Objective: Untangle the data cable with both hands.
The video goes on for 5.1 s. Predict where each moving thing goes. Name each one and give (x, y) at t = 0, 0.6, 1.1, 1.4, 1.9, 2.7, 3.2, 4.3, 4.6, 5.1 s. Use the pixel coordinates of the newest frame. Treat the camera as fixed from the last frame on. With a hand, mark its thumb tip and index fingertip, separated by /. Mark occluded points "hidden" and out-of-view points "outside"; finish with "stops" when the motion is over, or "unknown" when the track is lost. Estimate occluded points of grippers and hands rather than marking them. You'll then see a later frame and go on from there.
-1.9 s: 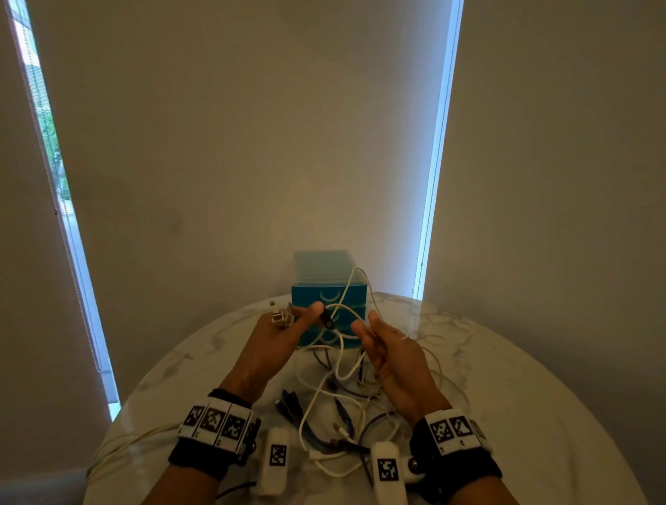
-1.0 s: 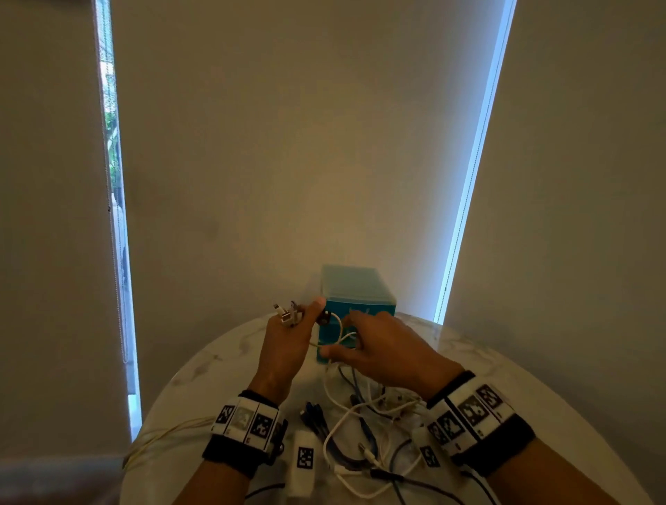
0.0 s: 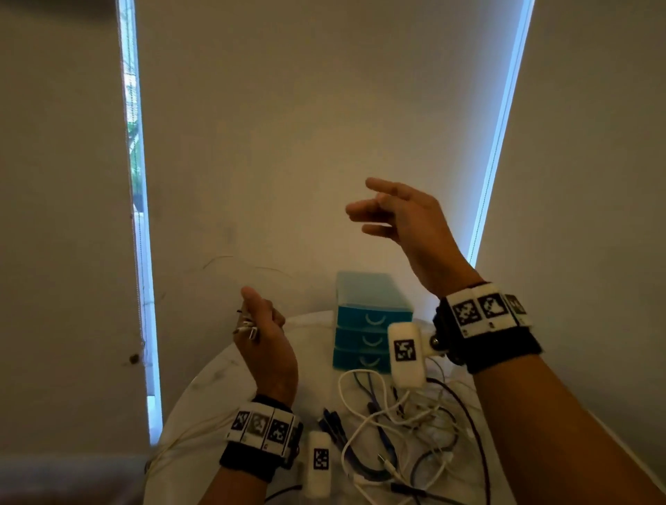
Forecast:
bunch of white data cables: (248, 327) (329, 343) (339, 350) (335, 341) (345, 355) (349, 348) (343, 344) (363, 354) (352, 339) (293, 322)
thick white cable: (364, 422) (364, 422) (364, 422) (362, 431) (372, 429) (394, 398) (368, 408) (389, 423) (380, 429) (396, 337)
left hand: (247, 291)/(274, 322) (342, 345)/(345, 344) (345, 350)/(343, 350) (351, 332)/(345, 356) (371, 355)/(369, 368) (379, 341)/(386, 350) (370, 330)/(387, 335) (403, 355)/(407, 348) (379, 326)/(379, 344) (302, 301)/(323, 318)
right hand: (384, 195)/(370, 183) (331, 341)/(335, 329) (360, 340)/(360, 336) (384, 383)/(390, 370) (382, 408)/(388, 401) (405, 361)/(430, 338) (362, 393)/(372, 365) (425, 362)/(413, 352) (415, 362)/(404, 344) (462, 343)/(436, 334)

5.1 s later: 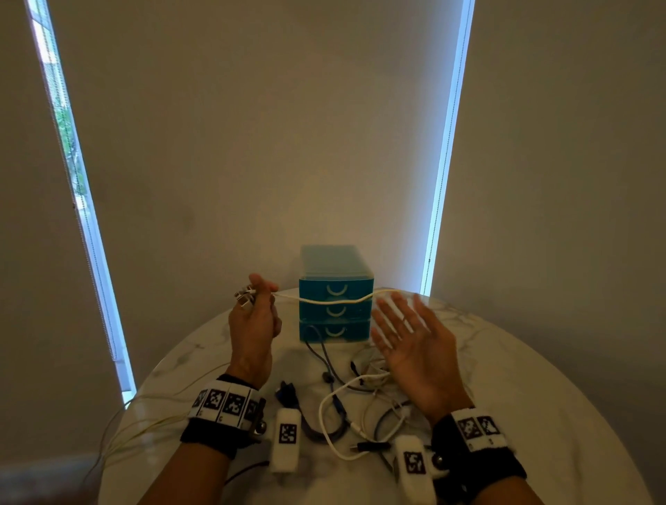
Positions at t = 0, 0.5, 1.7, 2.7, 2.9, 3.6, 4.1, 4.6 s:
bunch of white data cables: (246, 297) (292, 309) (278, 305) (300, 319) (304, 324) (299, 317) (170, 296) (216, 295)
thick white cable: (349, 302) (355, 380) (363, 384) (341, 388) (342, 413) (337, 410) (308, 348) (289, 339)
left hand: (252, 274)/(277, 290) (312, 285)/(325, 307) (307, 291)/(308, 295) (332, 297)/(344, 328) (343, 320)/(343, 337) (340, 315)/(340, 322) (171, 257)/(200, 284) (236, 258)/(249, 280)
right hand: (413, 301)/(391, 296) (356, 330)/(349, 328) (382, 327)/(368, 329) (371, 319)/(361, 333) (335, 360)/(337, 379) (357, 306)/(341, 323) (485, 258)/(479, 244) (310, 240)/(301, 255)

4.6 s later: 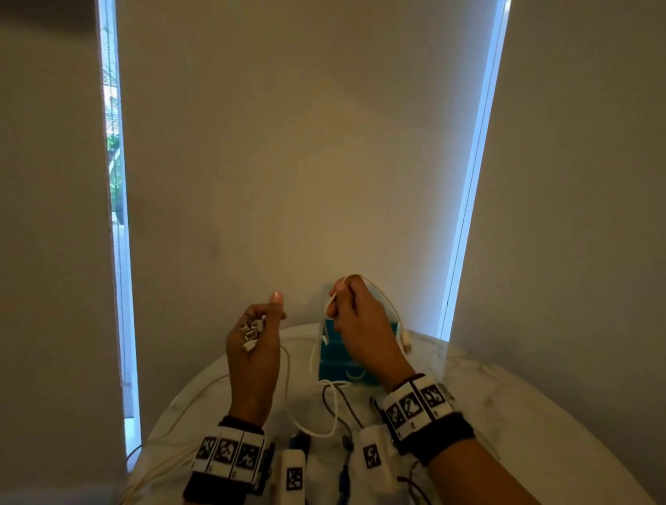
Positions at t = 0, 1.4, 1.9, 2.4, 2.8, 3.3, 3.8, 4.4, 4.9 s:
bunch of white data cables: (252, 333) (267, 334) (215, 329) (206, 346) (232, 324) (232, 325) (227, 326) (270, 329) (304, 349)
thick white cable: (328, 387) (334, 430) (381, 311) (282, 339) (184, 377) (281, 322) (262, 302) (190, 378) hidden
left hand: (274, 298)/(283, 320) (302, 318)/(314, 316) (226, 291)/(254, 303) (197, 308)/(240, 324) (203, 304)/(253, 313) (235, 298)/(261, 313) (204, 304)/(240, 316) (239, 301)/(297, 330) (291, 312)/(316, 362)
right hand: (344, 284)/(334, 298) (297, 360)/(313, 350) (500, 276)/(475, 273) (264, 273)/(264, 281) (291, 266)/(278, 287) (307, 314)/(298, 316) (289, 280)/(288, 275) (293, 367)/(275, 368) (299, 366)/(311, 351)

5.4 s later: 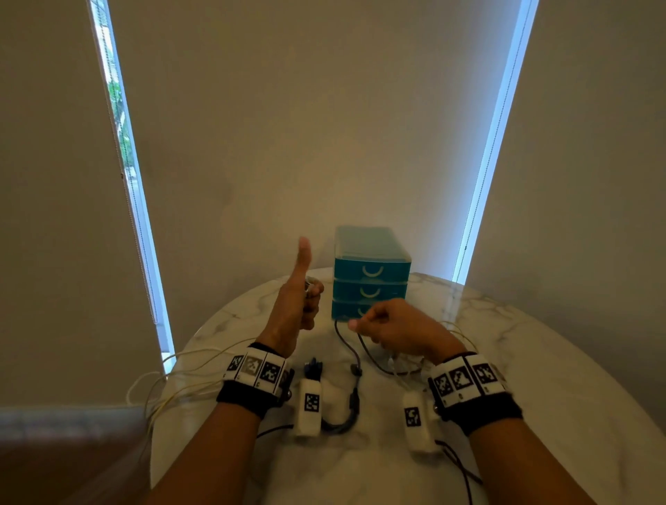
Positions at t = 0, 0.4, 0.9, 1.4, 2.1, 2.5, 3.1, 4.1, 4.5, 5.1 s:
bunch of white data cables: (309, 285) (327, 300) (292, 278) (300, 274) (277, 269) (273, 277) (351, 306) (289, 274) (297, 275) (330, 298)
folded black cable: (340, 426) (356, 386) (376, 342) (382, 343) (382, 354) stops
tangled thin white cable: (408, 364) (419, 352) (452, 371) (474, 346) (443, 330) (452, 334) (434, 328) (419, 292) (424, 289) (404, 347)
left hand: (308, 244)/(311, 294) (361, 281)/(360, 316) (316, 267)/(327, 275) (324, 257)/(320, 264) (295, 247)/(307, 253) (287, 258)/(300, 270) (383, 311)/(380, 309) (312, 257)/(324, 259) (319, 269)/(322, 278) (365, 281)/(367, 305)
right hand: (346, 321)/(362, 328) (397, 292)/(393, 300) (381, 358)/(389, 346) (434, 292)/(439, 288) (423, 305)/(428, 304) (454, 292)/(448, 283) (395, 306)/(399, 294) (400, 321)/(419, 303) (447, 282)/(447, 271) (373, 318)/(380, 311)

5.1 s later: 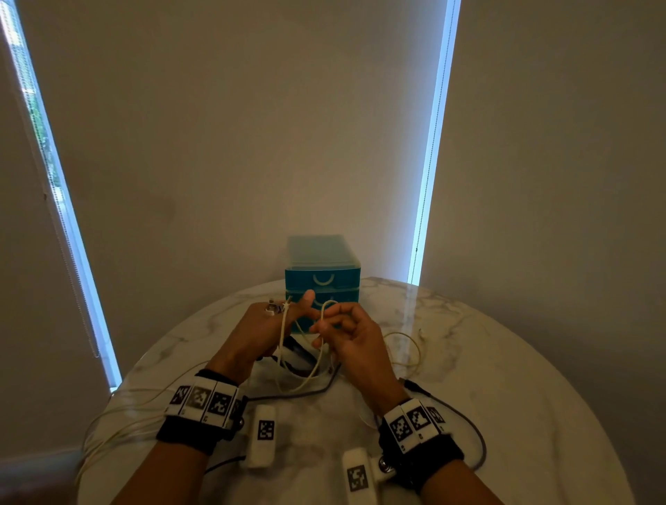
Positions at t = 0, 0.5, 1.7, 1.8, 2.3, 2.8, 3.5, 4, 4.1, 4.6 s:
bunch of white data cables: (276, 308) (235, 285) (261, 301) (266, 304) (272, 301) (263, 304) (233, 296) (158, 289) (151, 282) (156, 269)
tangled thin white cable: (317, 349) (324, 318) (340, 329) (344, 334) (325, 337) (307, 340) (316, 335) (303, 347) (300, 343) (275, 346)
left hand: (310, 288)/(315, 312) (270, 271)/(277, 280) (292, 282)/(300, 315) (298, 287)/(299, 324) (295, 284)/(309, 294) (294, 293)/(296, 307) (273, 283)/(255, 309) (176, 281)/(164, 291) (169, 269)/(158, 288) (187, 234)/(185, 267)
right hand: (323, 325)/(329, 317) (352, 339)/(370, 320) (400, 283)/(393, 284) (407, 291)/(393, 286) (378, 311)/(367, 322) (311, 369)/(301, 360) (477, 273)/(472, 262) (521, 245)/(520, 229) (496, 231)/(496, 219) (267, 201)/(246, 214)

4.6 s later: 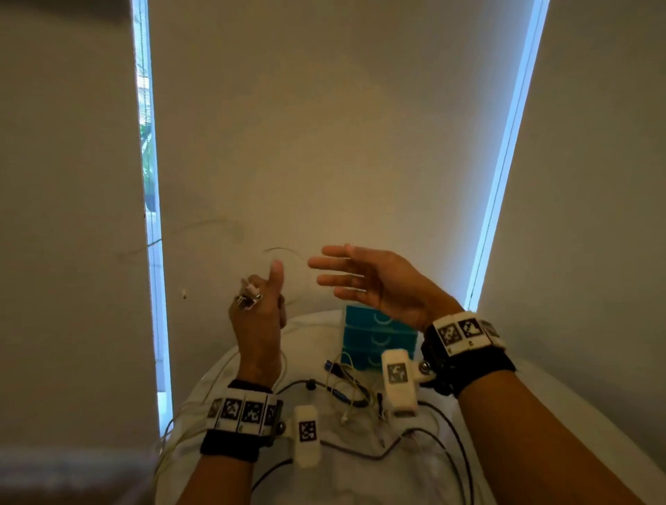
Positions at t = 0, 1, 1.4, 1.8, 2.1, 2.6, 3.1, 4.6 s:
bunch of white data cables: (248, 296) (337, 314) (339, 319) (363, 337) (346, 346) (362, 352) (350, 346) (332, 342)
tangled thin white cable: (346, 383) (355, 381) (391, 345) (410, 365) (397, 366) (396, 377) (416, 379) (424, 359)
left hand: (276, 267)/(272, 297) (345, 322)/(333, 331) (364, 316)/(340, 338) (386, 332)/(384, 351) (370, 332)/(371, 348) (393, 347)/(392, 357) (372, 335)/(381, 343) (356, 338)/(351, 350)
right hand: (350, 244)/(327, 252) (361, 313)/(360, 320) (450, 315)/(439, 314) (455, 343)/(439, 336) (456, 376)/(465, 366) (414, 371)/(405, 367) (466, 362)/(460, 356) (502, 348)/(490, 342)

